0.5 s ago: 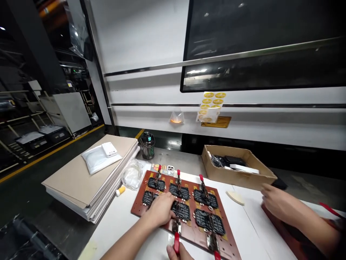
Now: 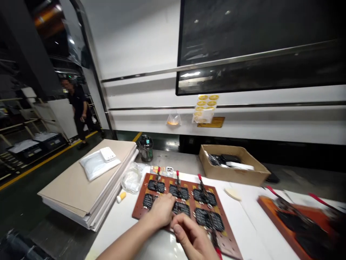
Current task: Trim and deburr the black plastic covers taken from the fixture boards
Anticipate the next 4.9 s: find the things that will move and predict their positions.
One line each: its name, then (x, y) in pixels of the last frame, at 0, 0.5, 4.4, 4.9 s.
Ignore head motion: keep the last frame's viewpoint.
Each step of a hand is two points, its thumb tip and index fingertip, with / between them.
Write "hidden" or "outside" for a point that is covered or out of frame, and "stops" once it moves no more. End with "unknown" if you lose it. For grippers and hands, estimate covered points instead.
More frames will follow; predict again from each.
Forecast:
black plastic cover: (181, 209) (171, 203) hidden hidden
left hand: (176, 212)/(175, 204) (168, 213)/(162, 198) unknown
right hand: (171, 222)/(170, 231) outside outside outside

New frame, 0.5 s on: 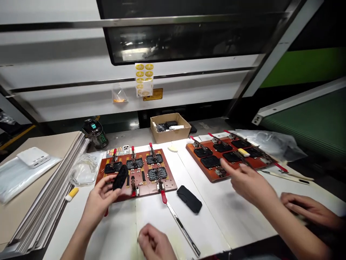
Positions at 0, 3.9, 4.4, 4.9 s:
black plastic cover: (121, 178) hidden hidden (170, 240)
silver utility knife: (183, 227) (173, 214) (192, 227) (182, 248)
right hand: (141, 230)/(139, 234) (173, 227)/(176, 219) (221, 213)/(215, 211) (184, 248)/outside

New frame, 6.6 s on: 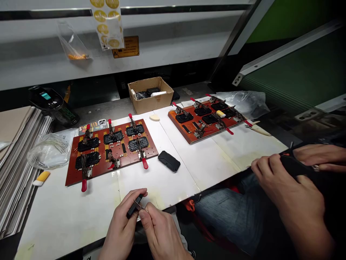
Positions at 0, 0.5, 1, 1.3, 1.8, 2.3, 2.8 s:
black plastic cover: (135, 206) (138, 206) (139, 204) (141, 196) (150, 204) (147, 192) (145, 195)
silver utility knife: (142, 209) (143, 211) (164, 187) (179, 193) (165, 193) (147, 200) (144, 206)
left hand: (137, 207)/(145, 191) (141, 208)/(148, 193) (146, 201)/(148, 189) (142, 187)/(146, 181) (157, 208)/(157, 199) (151, 195)/(157, 181) (151, 193)/(156, 182)
right hand: (143, 210)/(148, 226) (142, 211)/(147, 226) (160, 192)/(160, 195) (170, 188)/(171, 185) (157, 200)/(156, 196) (150, 202)/(141, 197) (146, 207)/(144, 212)

